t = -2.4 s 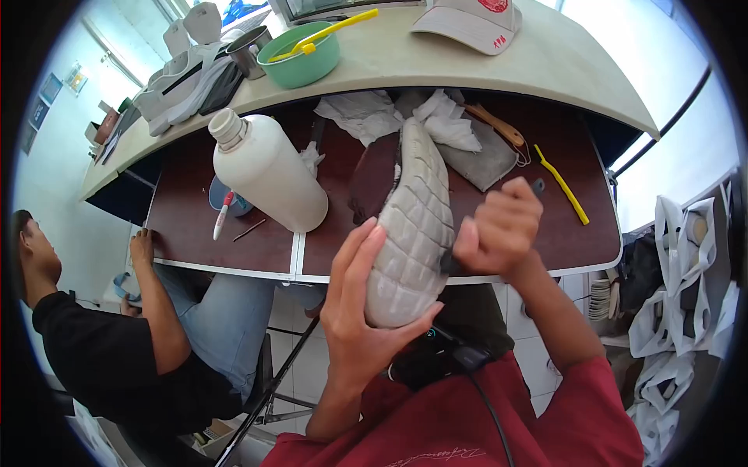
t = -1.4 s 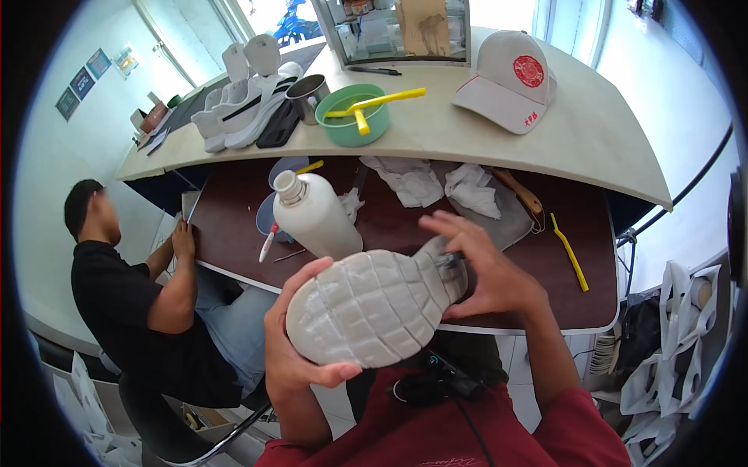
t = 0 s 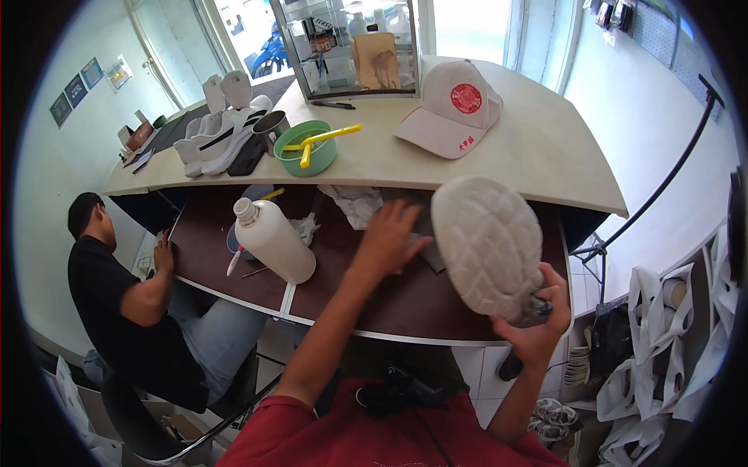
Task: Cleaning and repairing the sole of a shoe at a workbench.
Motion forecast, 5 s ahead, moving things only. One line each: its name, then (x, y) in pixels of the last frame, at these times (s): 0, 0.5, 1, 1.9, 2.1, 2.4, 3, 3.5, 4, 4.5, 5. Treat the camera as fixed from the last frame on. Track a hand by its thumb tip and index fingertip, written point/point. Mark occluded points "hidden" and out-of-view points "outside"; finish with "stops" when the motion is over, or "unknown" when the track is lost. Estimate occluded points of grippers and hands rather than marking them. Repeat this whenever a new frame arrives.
maroon sneaker with white sole: (491, 251) (461, 250) (424, 243) (412, 329) (406, 318) (407, 314) (392, 311) (400, 309) (399, 319) (401, 325) (421, 320)
black scrubbing brush: (538, 308) (519, 305) (476, 297) (593, 162) (378, 93) (319, 123) (324, 135) (387, 103) (452, 292) (451, 273) (497, 251)
left hand: (422, 239)/(417, 212) (439, 244)/(449, 222) (397, 349)/(386, 336) (414, 384)/(396, 350) (415, 375)/(388, 336) (421, 366)/(379, 312) (395, 363)/(366, 301) (397, 369)/(366, 302) (405, 380)/(374, 312) (405, 379)/(374, 312) (415, 382)/(389, 317)
right hand: (496, 313)/(537, 301) (478, 312)/(519, 299) (399, 327)/(444, 296) (566, 170)/(585, 111) (380, 109)/(379, 90) (320, 122)/(323, 109) (327, 133)/(335, 127) (378, 94)/(391, 116) (445, 273)/(457, 283) (443, 253)/(459, 265) (492, 239)/(499, 254)

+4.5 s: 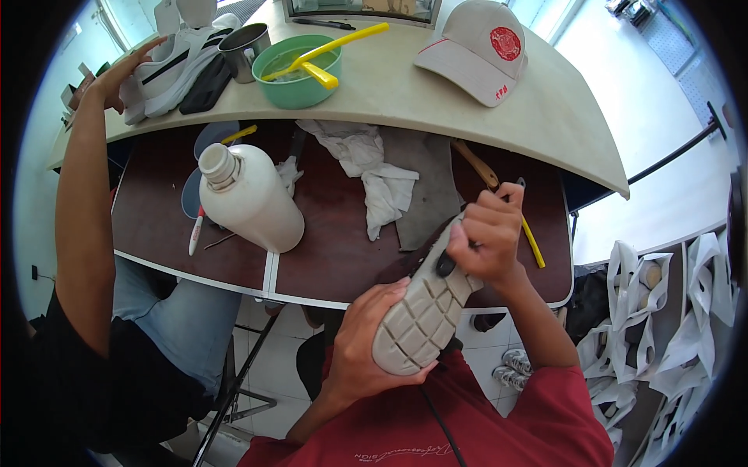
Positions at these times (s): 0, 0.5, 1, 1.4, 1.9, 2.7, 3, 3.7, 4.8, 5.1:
maroon sneaker with white sole: (427, 301) (450, 295) (452, 305) (443, 300) (424, 295) (425, 288) (424, 291) (442, 294) (444, 312) (435, 300)
black scrubbing brush: (473, 236) (513, 212) (520, 207) (511, 216) (344, 26) (378, 4) (488, 212) (482, 277) (473, 274) (473, 251)
left hand: (429, 360)/(399, 292) (441, 361)/(418, 296) (444, 360)/(424, 299) (444, 353)/(422, 288) (432, 355)/(391, 279) (429, 359)/(386, 277) (430, 365)/(386, 286) (448, 354)/(424, 286) (454, 350)/(427, 279) (452, 346)/(419, 267)
right hand: (465, 212)/(483, 227) (509, 199)/(515, 216) (524, 196)/(525, 207) (513, 204)/(520, 220) (332, 22)/(355, 21) (344, 9)/(368, 24) (466, 191)/(499, 207) (471, 260)/(490, 279) (437, 289)/(467, 300) (429, 306)/(455, 302)

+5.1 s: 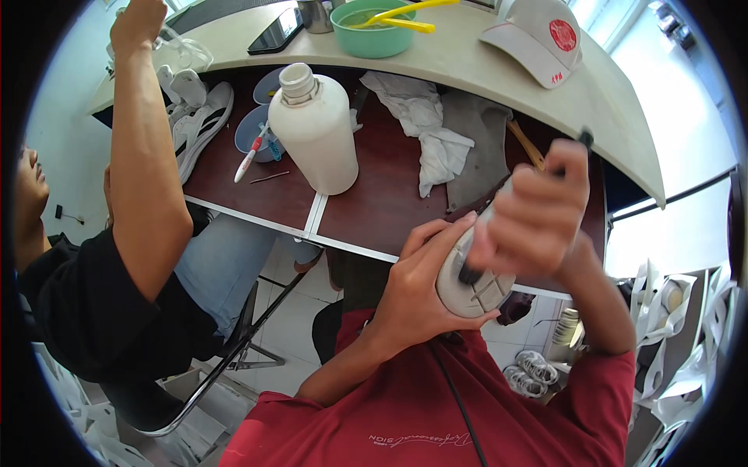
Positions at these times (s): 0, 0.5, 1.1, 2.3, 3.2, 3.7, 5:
maroon sneaker with white sole: (479, 259) (484, 236) (489, 221) (481, 221) (471, 220) (473, 225) (498, 240)
black scrubbing brush: (526, 208) (532, 221) (528, 196) (511, 236) (388, 22) (537, 142) (548, 249)
left hand: (486, 312)/(470, 222) (492, 300)/(478, 211) (491, 287)/(482, 200) (476, 276)/(464, 187) (466, 306)/(444, 204) (465, 312)/(441, 210) (478, 312)/(480, 230)
right hand: (476, 258)/(504, 255) (496, 230)/(517, 237) (528, 287)/(502, 259) (478, 255)/(504, 262) (384, 16)/(399, 9) (533, 120)/(544, 156) (526, 249)/(540, 268)

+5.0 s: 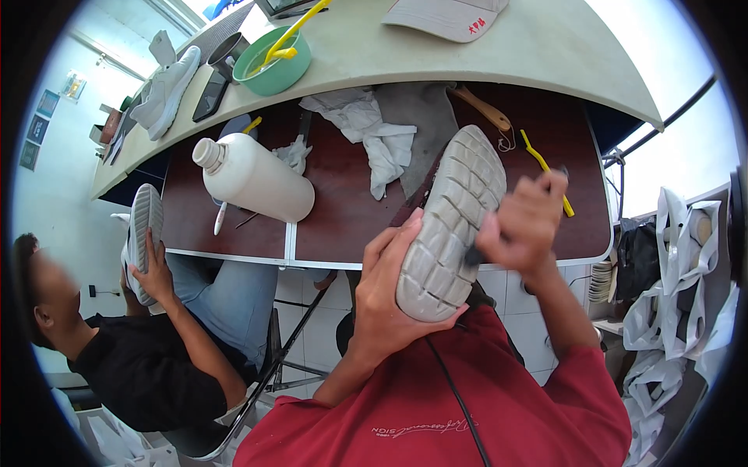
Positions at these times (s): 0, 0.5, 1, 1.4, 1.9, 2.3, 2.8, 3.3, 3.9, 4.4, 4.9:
maroon sneaker with white sole: (450, 224) (448, 221) (431, 215) (426, 213) (422, 211) (421, 209) (424, 211) (419, 211) (426, 212) (421, 213) (393, 251)
black scrubbing brush: (514, 218) (523, 222) (507, 177) (263, 36) (298, 27) (403, 90) (479, 189) (523, 196) (484, 222) (462, 189) (420, 22)
left hand: (454, 302)/(418, 222) (455, 300)/(410, 216) (442, 297)/(390, 207) (439, 291)/(392, 208) (443, 296)/(391, 196) (436, 289)/(380, 205) (437, 286)/(378, 209) (430, 291)/(371, 205) (439, 299)/(393, 209) (443, 288)/(394, 205) (370, 336)/(334, 246)
right hand: (487, 225)/(509, 242) (499, 234)/(519, 245) (485, 181)/(500, 191) (266, 27)/(282, 15) (302, 20)/(327, 12) (376, 69)/(440, 87) (465, 177)/(488, 190) (503, 175)/(528, 193) (462, 247)/(484, 253) (444, 199)/(467, 211) (425, 24)/(419, 14)

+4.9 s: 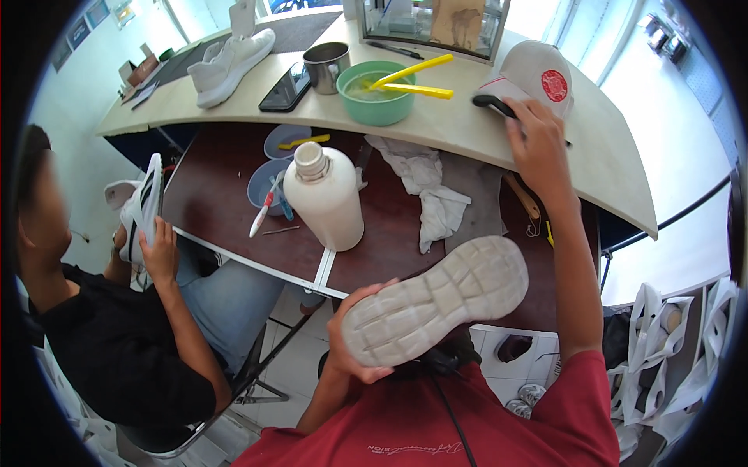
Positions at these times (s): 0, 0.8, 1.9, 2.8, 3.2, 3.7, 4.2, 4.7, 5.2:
maroon sneaker with white sole: (435, 301) (372, 300) (389, 305) (407, 305) (409, 305) (427, 355) (456, 358) (426, 340) (421, 343)
black scrubbing brush: (514, 117) (492, 143) stops
grey cloth: (479, 198) (491, 216) (532, 252) (527, 274) (511, 255) (494, 287) (523, 267) (446, 283) (460, 292)
left hand: (397, 373)/(377, 284) (265, 317)/(311, 291) (281, 314)/(329, 295) (294, 318)/(341, 301) (297, 320)/(343, 300) (347, 435)/(307, 337) (412, 431)/(433, 442) (424, 380)/(447, 378) (428, 389)/(446, 379)
right hand: (513, 117)/(510, 105) (506, 224)/(515, 216) (565, 250)/(553, 233) (569, 264)/(532, 227) (533, 237)/(518, 237) (566, 293)/(522, 278) (586, 270)/(561, 258) (479, 340)/(484, 315) (474, 341)/(469, 326)

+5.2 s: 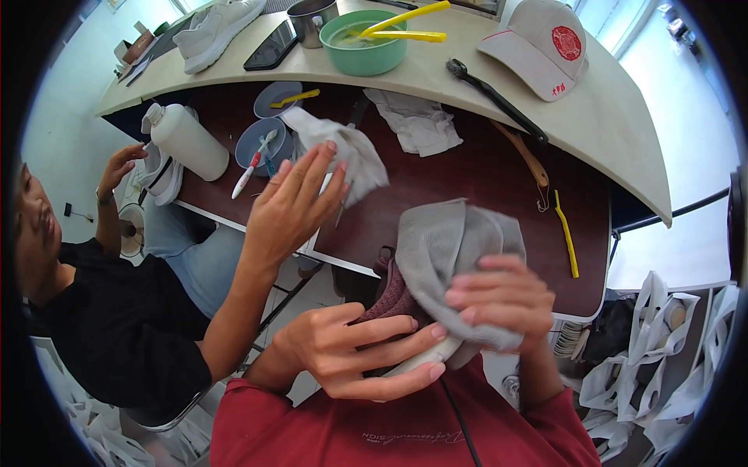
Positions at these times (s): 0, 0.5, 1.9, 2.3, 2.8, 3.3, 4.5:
maroon sneaker with white sole: (409, 318) (426, 303) (399, 315) (388, 311) (476, 242) (394, 288) (404, 272)
grey cloth: (456, 263) (474, 207) (443, 230) (410, 246) (406, 267) (445, 221) (471, 189)
left hand: (415, 369)/(433, 360) (410, 378)/(406, 345) (420, 352)/(326, 224) (417, 360)/(303, 215) (402, 349)/(345, 220) (366, 350)/(381, 275) (361, 351)/(352, 301)
right hand: (469, 319)/(463, 302) (505, 239)/(500, 225) (440, 296)/(436, 280) (461, 292)/(464, 291) (411, 376)/(402, 377) (490, 266)/(485, 249) (511, 206)/(520, 203)

